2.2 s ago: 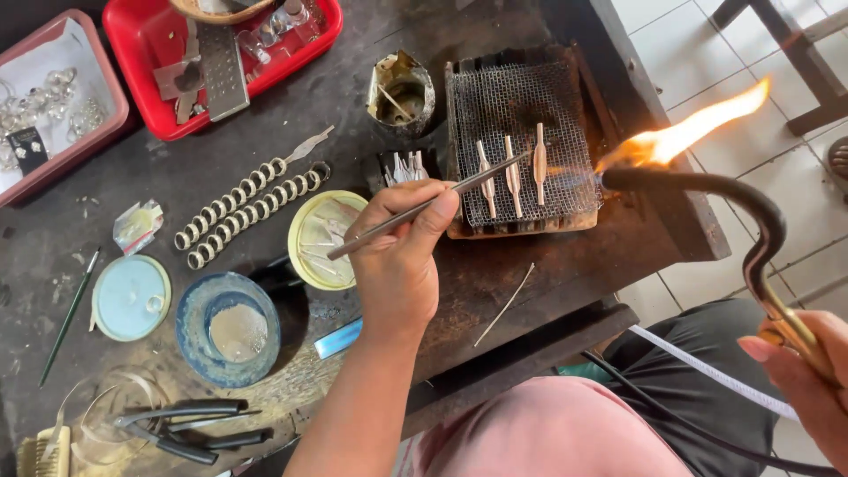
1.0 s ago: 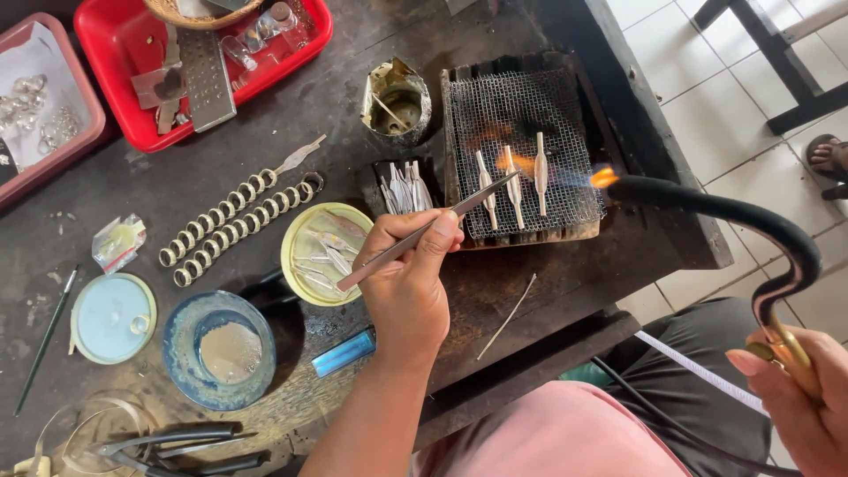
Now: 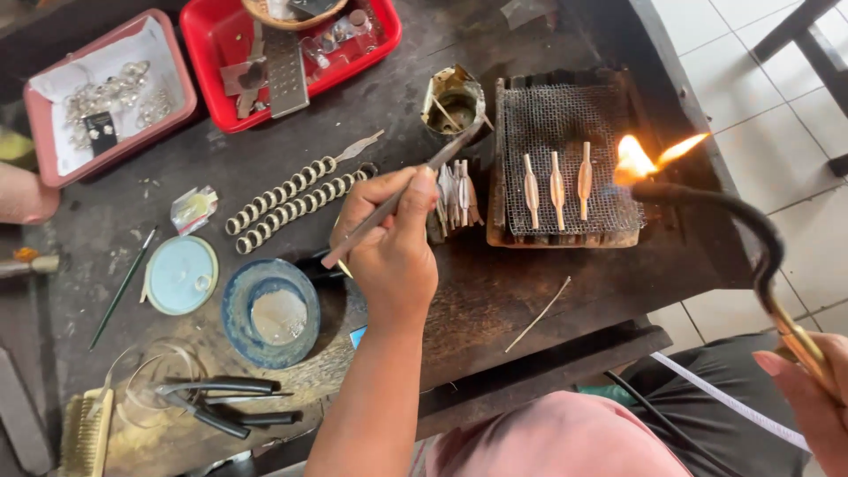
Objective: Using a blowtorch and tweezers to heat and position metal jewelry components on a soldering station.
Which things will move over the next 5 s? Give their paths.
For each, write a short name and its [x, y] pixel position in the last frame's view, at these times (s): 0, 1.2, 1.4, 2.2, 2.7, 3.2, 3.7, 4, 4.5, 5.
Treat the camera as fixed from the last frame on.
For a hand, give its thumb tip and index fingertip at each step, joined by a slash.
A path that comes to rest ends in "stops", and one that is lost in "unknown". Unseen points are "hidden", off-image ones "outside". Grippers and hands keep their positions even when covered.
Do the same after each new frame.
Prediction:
metal tweezers: [404, 193] [422, 181] [470, 207] [481, 222] [486, 227] stops
curved black and brass blowtorch: [766, 231] [794, 224] [799, 223] [825, 254] [809, 237] [812, 244] [805, 229] [795, 244] [798, 233] [803, 234]
left hand: [426, 178]/[426, 183] [453, 163]/[448, 164] [486, 200]/[483, 205] [497, 221]/[488, 218] [503, 226]/[492, 222] stops

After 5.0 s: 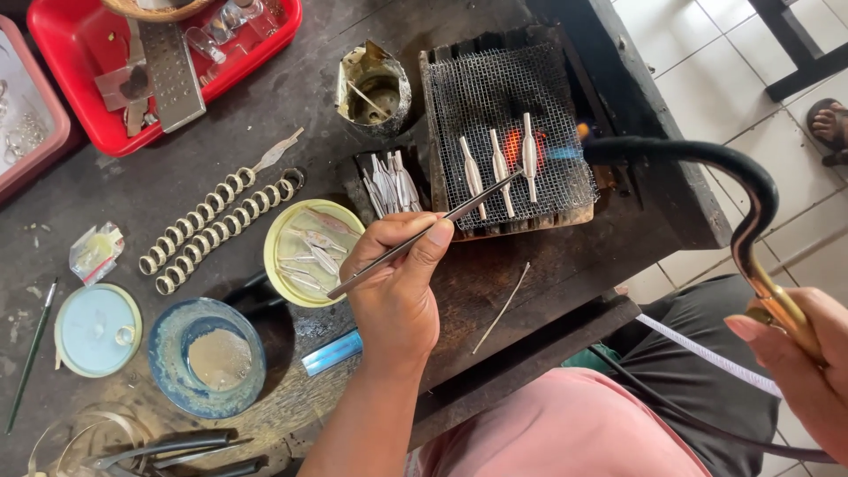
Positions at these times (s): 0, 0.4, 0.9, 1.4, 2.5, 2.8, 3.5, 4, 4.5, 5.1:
curved black and brass blowtorch: [761, 186] [744, 205] [742, 169] [740, 156] [785, 207] [766, 219] [757, 169] [763, 185] [744, 220] [766, 231]
right hand: [735, 326]/[748, 333] [732, 339]/[744, 337] [727, 312]/[744, 318] [728, 300]/[742, 310] [748, 344]/[759, 341] [736, 349]/[748, 349] [734, 311]/[746, 317] [734, 325]/[746, 320] [729, 347]/[740, 340] [742, 353]/[754, 344]

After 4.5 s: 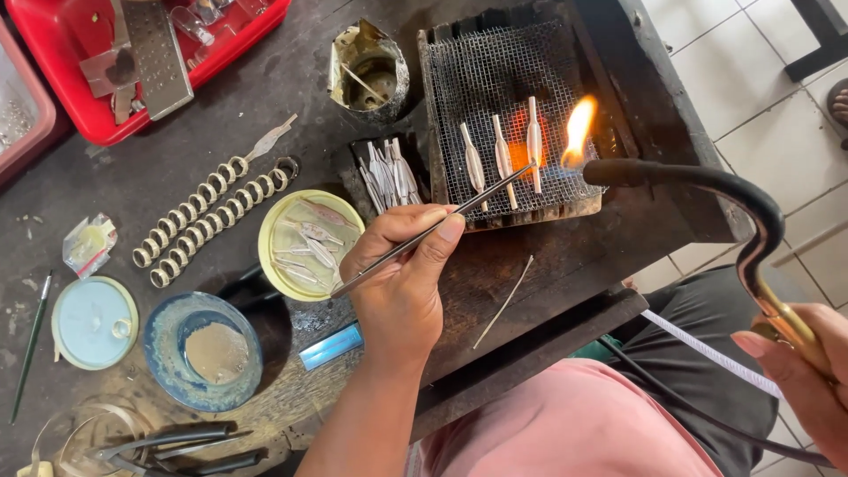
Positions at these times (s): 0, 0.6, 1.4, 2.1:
curved black and brass blowtorch: [765, 211] [786, 221] [809, 206] [798, 212]
right hand: [742, 344]/[755, 337] [754, 348]/[767, 338] [762, 339]/[776, 332] [752, 339]/[767, 348]

